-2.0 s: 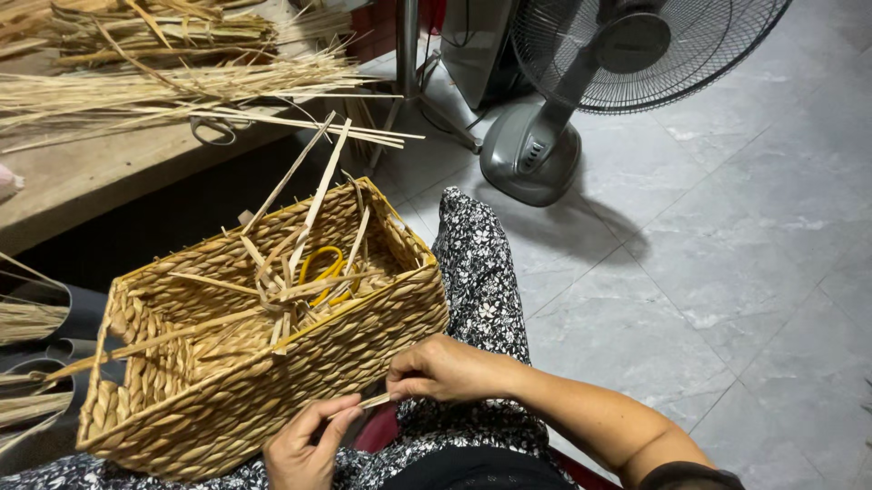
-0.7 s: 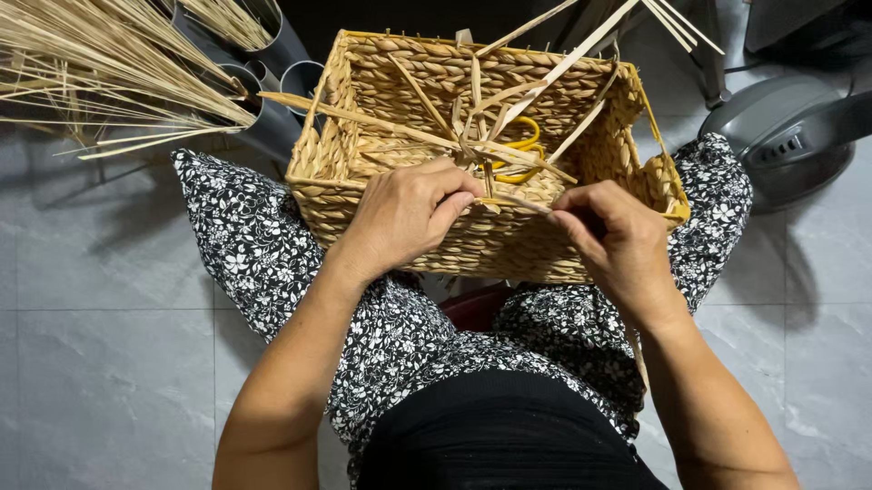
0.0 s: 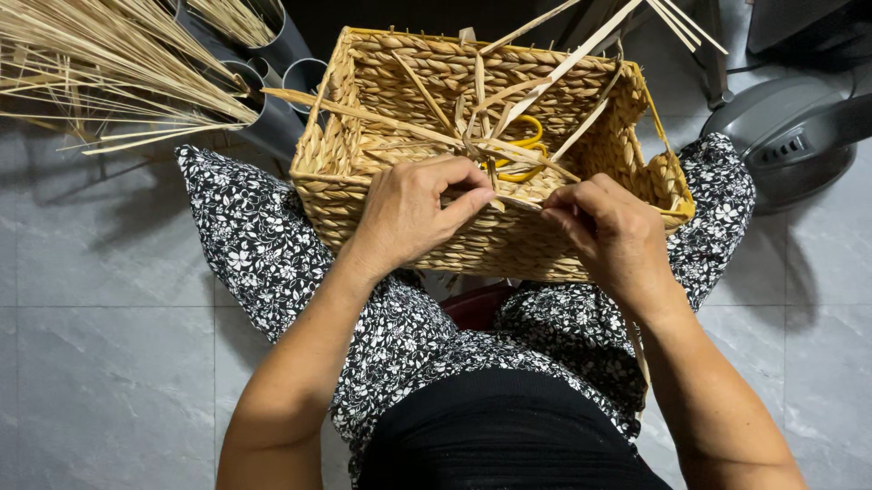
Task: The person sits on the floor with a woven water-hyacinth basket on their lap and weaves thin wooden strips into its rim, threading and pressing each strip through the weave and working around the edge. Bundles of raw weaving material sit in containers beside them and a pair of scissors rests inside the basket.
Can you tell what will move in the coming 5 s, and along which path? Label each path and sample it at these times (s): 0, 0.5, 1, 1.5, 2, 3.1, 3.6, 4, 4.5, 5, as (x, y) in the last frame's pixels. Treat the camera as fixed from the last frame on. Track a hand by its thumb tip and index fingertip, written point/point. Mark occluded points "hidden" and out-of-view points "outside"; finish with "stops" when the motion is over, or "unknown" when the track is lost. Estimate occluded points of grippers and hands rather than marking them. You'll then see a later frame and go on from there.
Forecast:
woven water-hyacinth basket: (488, 154) (488, 152) (488, 143) (482, 125) (521, 139) (496, 153) (497, 152) (511, 149) (508, 136) (502, 134)
long flat weaving strip: (526, 206) (525, 204) (495, 200) (516, 192) (636, 199) outside outside outside (531, 56) (529, 71)
left hand: (488, 195)/(480, 191) (485, 189)/(471, 194) (482, 183)/(470, 175) (484, 179)/(472, 186) (491, 177)/(483, 168) (456, 185)/(450, 176) (460, 182)/(452, 178) (472, 184)/(461, 182) (493, 179)/(479, 177) (495, 176)/(481, 179)
right hand: (551, 216)/(557, 203) (543, 215)/(553, 204) (500, 212)/(510, 196) (532, 208)/(536, 179) (677, 245)/(686, 198) outside outside unknown

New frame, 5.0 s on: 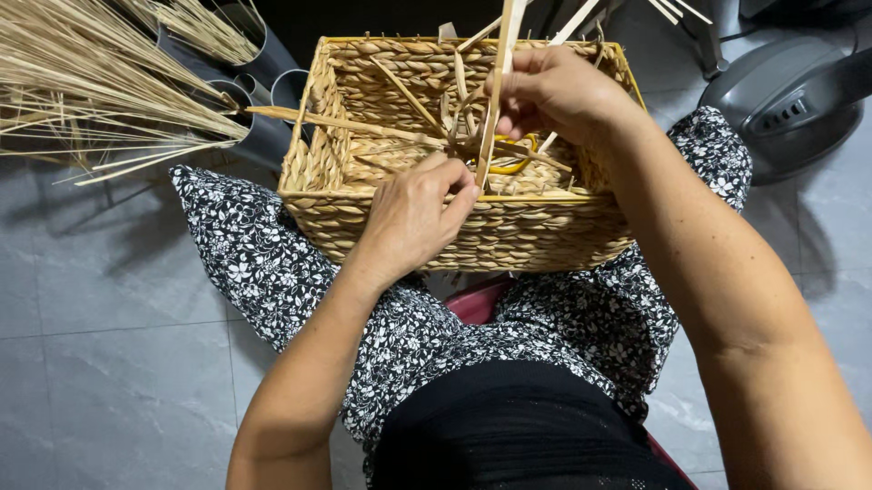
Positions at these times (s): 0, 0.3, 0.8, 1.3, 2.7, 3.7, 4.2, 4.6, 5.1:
long flat weaving strip: (497, 88) (498, 89) (494, 89) (497, 87) (467, 87) (546, 321) (592, 311) (631, 261) (647, 162)
left hand: (473, 188)/(461, 191) (474, 206)/(466, 190) (473, 208)/(460, 182) (472, 205)/(462, 188) (482, 187)/(466, 188) (480, 180)/(461, 187) (477, 178)/(461, 186) (476, 193)/(475, 188) (471, 201)/(476, 183)
right hand: (498, 73)/(493, 85) (492, 81)/(488, 92) (487, 82)/(482, 94) (492, 75)/(487, 87) (498, 126)/(506, 128) (650, 471)/(666, 482) (527, 274)/(505, 263) (854, 338)/(767, 318) outside/(842, 123)

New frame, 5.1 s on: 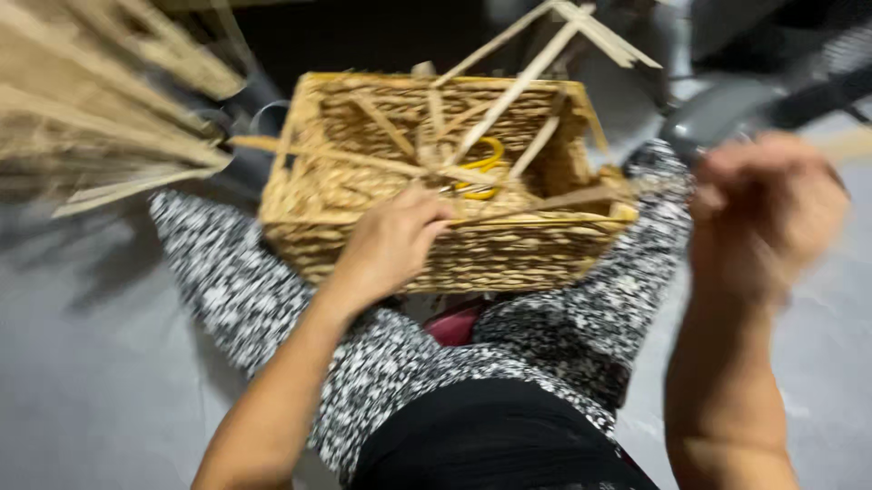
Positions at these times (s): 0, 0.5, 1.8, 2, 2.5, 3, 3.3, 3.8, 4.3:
woven water-hyacinth basket: (447, 184) (431, 194) (441, 187) (434, 185) (441, 185) (443, 182) stops
long flat weaving strip: (599, 195) (550, 43) (464, 89) (501, 116) (486, 115) (460, 121) (463, 127) (538, 360) (505, 320)
left hand: (445, 229)/(450, 213) (439, 215)/(429, 216) (447, 211)/(440, 214) (456, 226)/(444, 219) (457, 238)/(439, 213) (450, 217)/(441, 217) (455, 212)/(446, 214) (455, 207)/(445, 212) (455, 210)/(439, 209)
right hand: (810, 172)/(756, 164) outside (486, 91)/(489, 108) (494, 89)/(491, 100) (484, 107)/(484, 117) (473, 146)/(476, 150) (471, 243)/(467, 226) outside (524, 350)/(507, 332)

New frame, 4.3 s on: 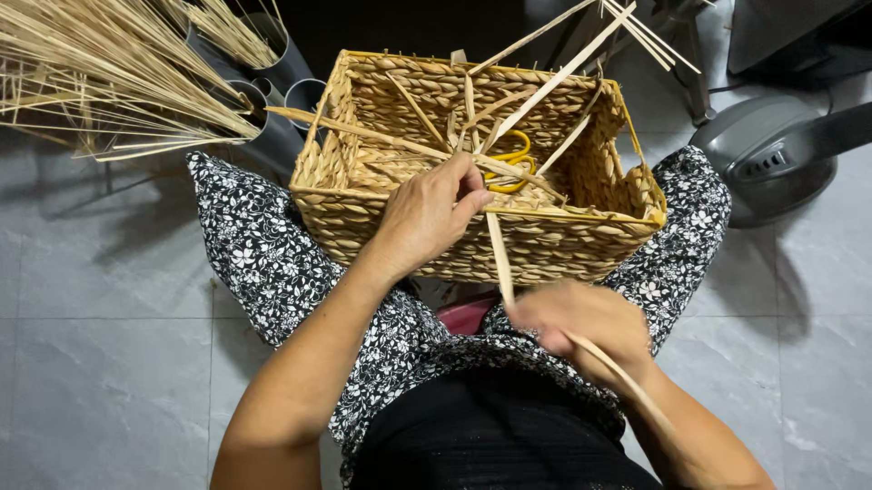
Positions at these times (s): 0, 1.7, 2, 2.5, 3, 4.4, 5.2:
long flat weaving strip: (525, 310) (558, 100) (534, 93) (534, 97) (505, 96) (529, 312) (624, 339)
left hand: (484, 197)/(467, 195) (487, 199)/(487, 203) (495, 216)/(486, 210) (493, 219)/(484, 214) (492, 224)/(480, 204) (491, 190)/(478, 204) (492, 207)/(501, 206)
right hand: (545, 340)/(528, 321) outside (592, 4)/(569, 46) (595, 12)/(578, 39) (530, 64)/(522, 91) (521, 248)/(507, 239) (775, 431)/(716, 405)

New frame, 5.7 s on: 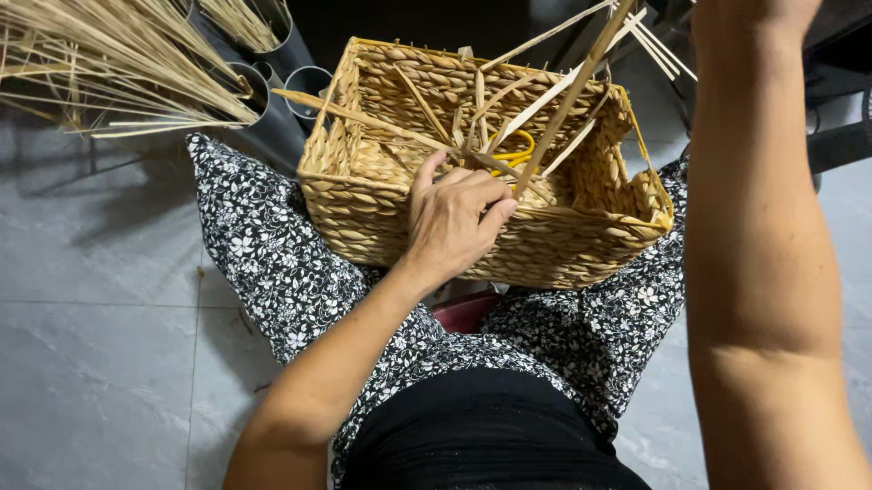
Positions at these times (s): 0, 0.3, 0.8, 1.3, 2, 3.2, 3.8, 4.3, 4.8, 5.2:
woven water-hyacinth basket: (481, 163) (483, 165) (478, 166) (476, 168) (483, 199) (482, 168) stops
long flat weaving strip: (575, 88) (572, 99) (535, 87) (523, 92) (512, 193) (603, 323) (683, 235) (556, 96) (591, 108) (552, 100)
left hand: (513, 202)/(504, 204) (510, 200)/(498, 203) (506, 215)/(497, 207) (500, 220)/(489, 191) (507, 201)/(494, 205) (505, 195)/(491, 199) (504, 213)/(516, 209) (513, 198)/(504, 206) (514, 202)/(504, 203) (517, 222)/(500, 215)

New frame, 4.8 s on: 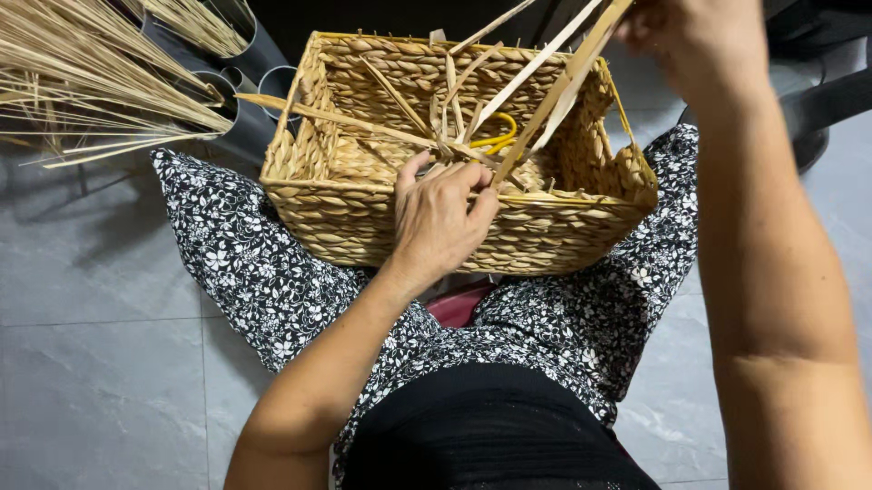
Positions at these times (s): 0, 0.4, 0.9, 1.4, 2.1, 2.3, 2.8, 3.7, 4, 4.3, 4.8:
long flat weaving strip: (565, 79) (525, 74) (520, 81) (489, 102) (611, 329) (535, 346) (653, 280) (564, 73) (577, 83) (553, 88) (520, 100)
left hand: (493, 187)/(484, 189) (500, 207)/(482, 201) (497, 207)/(482, 193) (484, 184)/(477, 193) (490, 175)/(477, 183) (490, 171)/(476, 183) (488, 187)/(486, 183) (500, 197)/(498, 183) stops
right hand: outside (567, 28)/(550, 58) (552, 41)/(536, 73) (556, 123)/(562, 108) (647, 337)/(639, 336) (551, 268)/(529, 237) (652, 297)/(627, 286) unknown

